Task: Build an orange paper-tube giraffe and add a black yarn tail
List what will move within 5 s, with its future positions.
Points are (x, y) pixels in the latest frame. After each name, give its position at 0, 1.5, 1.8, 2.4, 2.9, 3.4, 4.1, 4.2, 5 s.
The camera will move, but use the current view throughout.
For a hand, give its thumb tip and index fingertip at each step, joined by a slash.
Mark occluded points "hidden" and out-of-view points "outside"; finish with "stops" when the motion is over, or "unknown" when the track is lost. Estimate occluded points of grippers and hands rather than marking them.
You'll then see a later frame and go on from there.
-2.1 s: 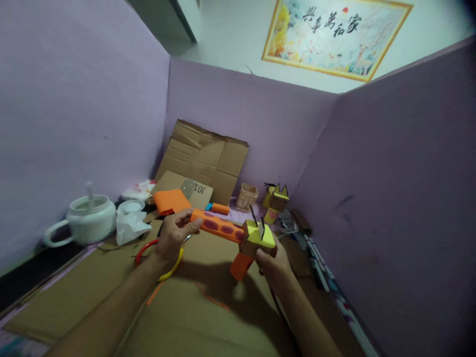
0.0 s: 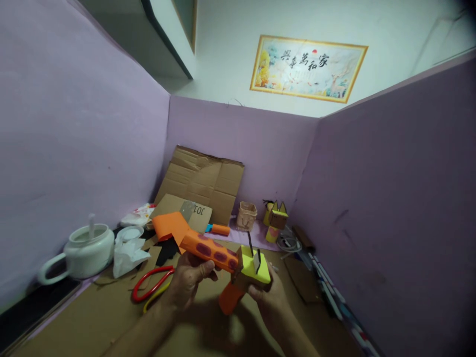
orange paper-tube giraffe with yellow head: (232, 263) (222, 274) (226, 274) (228, 278) (251, 252) (254, 251) (284, 241) (280, 240) (242, 264)
short orange paper tube: (220, 230) (220, 230) (220, 230) (220, 230) (220, 230) (224, 230) (227, 230) (227, 229) (202, 266)
left hand: (216, 261)/(212, 255) (196, 241)/(197, 247) (200, 246)/(198, 245) (201, 243)/(201, 250) (227, 278)/(224, 258) (162, 228)/(156, 224) (230, 221)/(228, 219) (234, 224)/(232, 221) (211, 276)/(208, 258)
right hand: (250, 290)/(250, 260) (243, 301)/(247, 284) (242, 302)/(248, 278) (245, 300)/(250, 289) (256, 268)/(265, 254) (262, 265)/(273, 250) (290, 253)/(299, 243) (289, 253)/(297, 243) (254, 281)/(264, 250)

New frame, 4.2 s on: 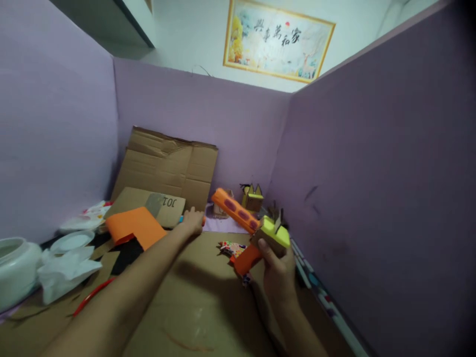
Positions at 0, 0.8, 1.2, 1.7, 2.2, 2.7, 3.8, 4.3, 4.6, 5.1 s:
orange paper-tube giraffe with yellow head: (254, 227) (214, 258) (218, 256) (214, 255) (214, 252) (207, 248) (219, 257) (223, 258) (220, 258) (225, 256)
short orange paper tube: (202, 220) (170, 268) (172, 268) (172, 269) (169, 270) (172, 268) (173, 268) (178, 268) stops
left hand: (210, 215)/(207, 211) (180, 277)/(177, 258) (181, 279)/(177, 262) (180, 281)/(176, 261) (183, 280)/(176, 256) (181, 278)/(174, 256) (174, 288)/(179, 262) (180, 285)/(179, 262) stops
right hand: (262, 240)/(271, 227) (226, 276)/(237, 240) (225, 275)/(238, 240) (225, 281)/(237, 237) (294, 236)/(275, 230) (298, 233)/(287, 232) (229, 277)/(236, 243) (233, 278)/(238, 244) (231, 280)/(240, 239) (234, 272)/(244, 240)

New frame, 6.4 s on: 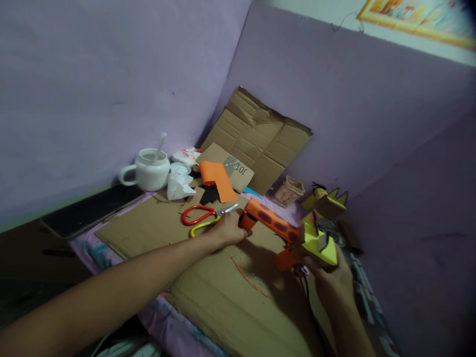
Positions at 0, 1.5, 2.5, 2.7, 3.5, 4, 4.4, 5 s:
orange paper-tube giraffe with yellow head: (292, 236) (292, 231) (301, 230) (301, 232) (313, 222) (289, 222) (281, 226) (297, 231)
short orange paper tube: (247, 222) (245, 224) (250, 224) (249, 225) (250, 222) (270, 217) (263, 213) (256, 204)
left hand: (250, 233)/(249, 220) (247, 237)/(247, 223) (255, 235)/(251, 224) (254, 235)/(250, 225) (256, 233)/(252, 220) (275, 220)/(279, 214) (271, 219)/(276, 207) (262, 217)/(260, 207)
right hand: (303, 254)/(316, 235) (315, 258)/(320, 230) (318, 275)/(326, 229) (311, 273)/(321, 227) (312, 242)/(329, 240) (278, 238)/(300, 231) (285, 243)/(295, 229) (306, 253)/(307, 229)

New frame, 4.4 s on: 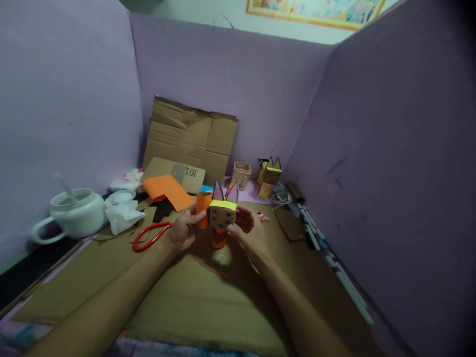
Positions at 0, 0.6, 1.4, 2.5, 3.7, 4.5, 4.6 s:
orange paper-tube giraffe with yellow head: (223, 213) (230, 212) (223, 222) (227, 221) (228, 205) (243, 202) (246, 204)
short orange paper tube: (203, 209) (201, 203) (218, 206) hidden hidden hidden hidden
left hand: (208, 212)/(214, 199) (207, 213)/(206, 204) (222, 209)/(220, 208) (210, 209)/(205, 197) (207, 218)/(209, 215) (242, 206)/(241, 201) (246, 207)/(243, 202)
right hand: (228, 226)/(236, 210) (239, 228)/(240, 207) (239, 235)/(240, 217) (257, 213)/(243, 210) (229, 237)/(229, 227) (229, 236)/(235, 221) (227, 242)/(234, 227)

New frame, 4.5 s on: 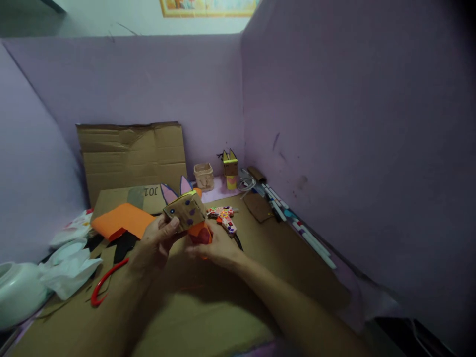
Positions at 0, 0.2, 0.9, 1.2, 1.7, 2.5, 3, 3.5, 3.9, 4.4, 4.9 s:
orange paper-tube giraffe with yellow head: (188, 211) (191, 212) (188, 216) (139, 203) (202, 233) (134, 197) (139, 209) (171, 212) (167, 218) stops
short orange paper tube: hidden hidden hidden (182, 215) (182, 215) (182, 215) (185, 208) (206, 217) (186, 241) (184, 245) (182, 244)
colorful patterned hot glue gun: (224, 217) (224, 217) (224, 217) (224, 217) (224, 217) (224, 217) (224, 217) (224, 217) (224, 217) (221, 204) (221, 209)
left hand: (182, 217)/(189, 210) (187, 217)/(192, 210) (189, 226)/(192, 214) (143, 220)/(140, 210) (180, 269)/(197, 242) (141, 206)/(134, 197) (150, 217)/(137, 214) (179, 225)/(178, 206) (190, 252)/(192, 241) (184, 259)/(187, 249) (183, 253)/(185, 244)
right hand: (185, 251)/(191, 232) (182, 259)/(191, 238) (190, 259)/(194, 252) (200, 221)/(205, 215) (216, 204)/(209, 207) (201, 212)/(205, 201) (182, 210)/(183, 202) (202, 219)/(206, 207) (214, 213)/(218, 218) (218, 215)/(223, 215) (215, 227)/(218, 220)

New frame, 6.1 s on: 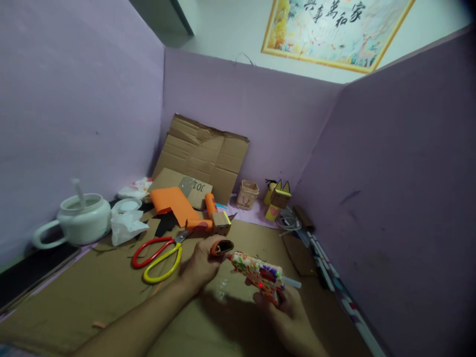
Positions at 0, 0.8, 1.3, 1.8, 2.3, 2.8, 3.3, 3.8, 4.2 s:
right hand: (253, 292)/(249, 281) (251, 293)/(248, 283) (253, 293)/(252, 287) (256, 290)/(253, 288) (257, 286)/(255, 283) (259, 285)/(256, 286) (260, 284)/(257, 287) (259, 286)/(259, 292) (259, 286)/(259, 292)

